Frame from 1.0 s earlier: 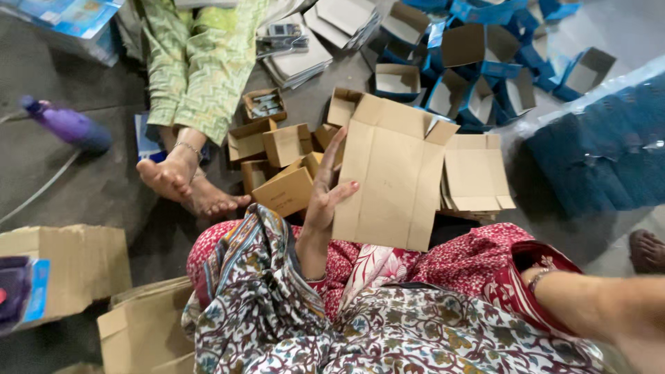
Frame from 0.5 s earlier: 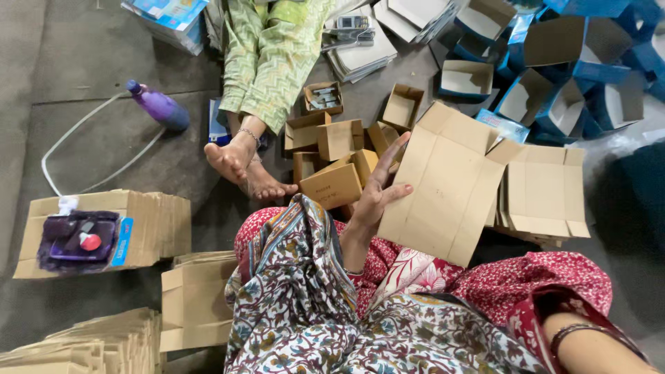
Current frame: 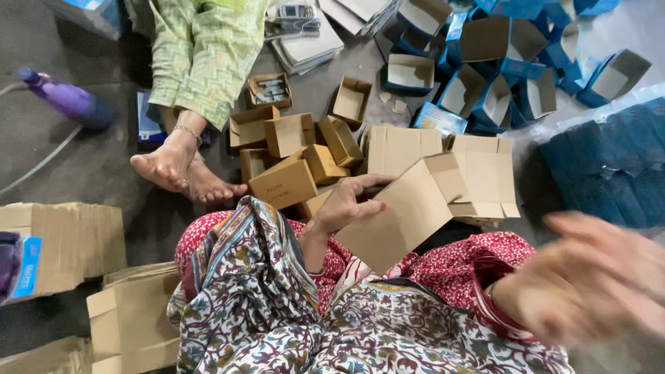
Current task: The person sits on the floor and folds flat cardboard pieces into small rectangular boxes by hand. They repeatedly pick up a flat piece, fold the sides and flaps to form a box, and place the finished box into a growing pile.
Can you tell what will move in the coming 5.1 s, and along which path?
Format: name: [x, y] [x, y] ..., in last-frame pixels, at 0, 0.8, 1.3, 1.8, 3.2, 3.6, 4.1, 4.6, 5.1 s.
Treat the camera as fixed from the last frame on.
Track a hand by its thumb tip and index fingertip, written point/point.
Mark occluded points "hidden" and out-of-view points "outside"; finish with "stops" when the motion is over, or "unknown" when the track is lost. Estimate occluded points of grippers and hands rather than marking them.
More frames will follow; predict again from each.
flat brown cardboard box blank: [400, 213] [432, 189] [399, 209] [394, 208] [377, 209] [496, 169] stops
flat brown cardboard box blank: [401, 150] [401, 150] [401, 150] [401, 150] [401, 150] [401, 150] [401, 150] [401, 150] [432, 158]
left hand: [380, 208]/[390, 182] [364, 163]/[349, 132] [366, 182]/[371, 173] [367, 175]/[370, 159] [352, 185]/[348, 155] [364, 188]/[365, 162] [377, 193]/[378, 169] [378, 200]/[372, 171] [382, 204]/[368, 170]

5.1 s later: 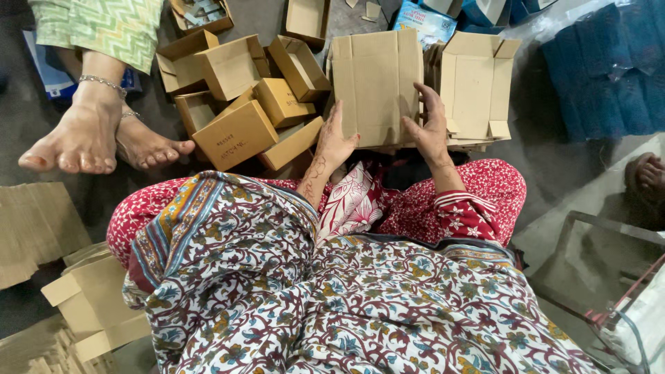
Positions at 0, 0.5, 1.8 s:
flat brown cardboard box blank: [377, 89] [382, 89] [363, 185]
left hand: [357, 135]/[337, 97] [359, 137]/[343, 99] [358, 133]/[357, 114]
right hand: [403, 119]/[419, 85] [407, 124]/[414, 92] [436, 125]/[439, 109]

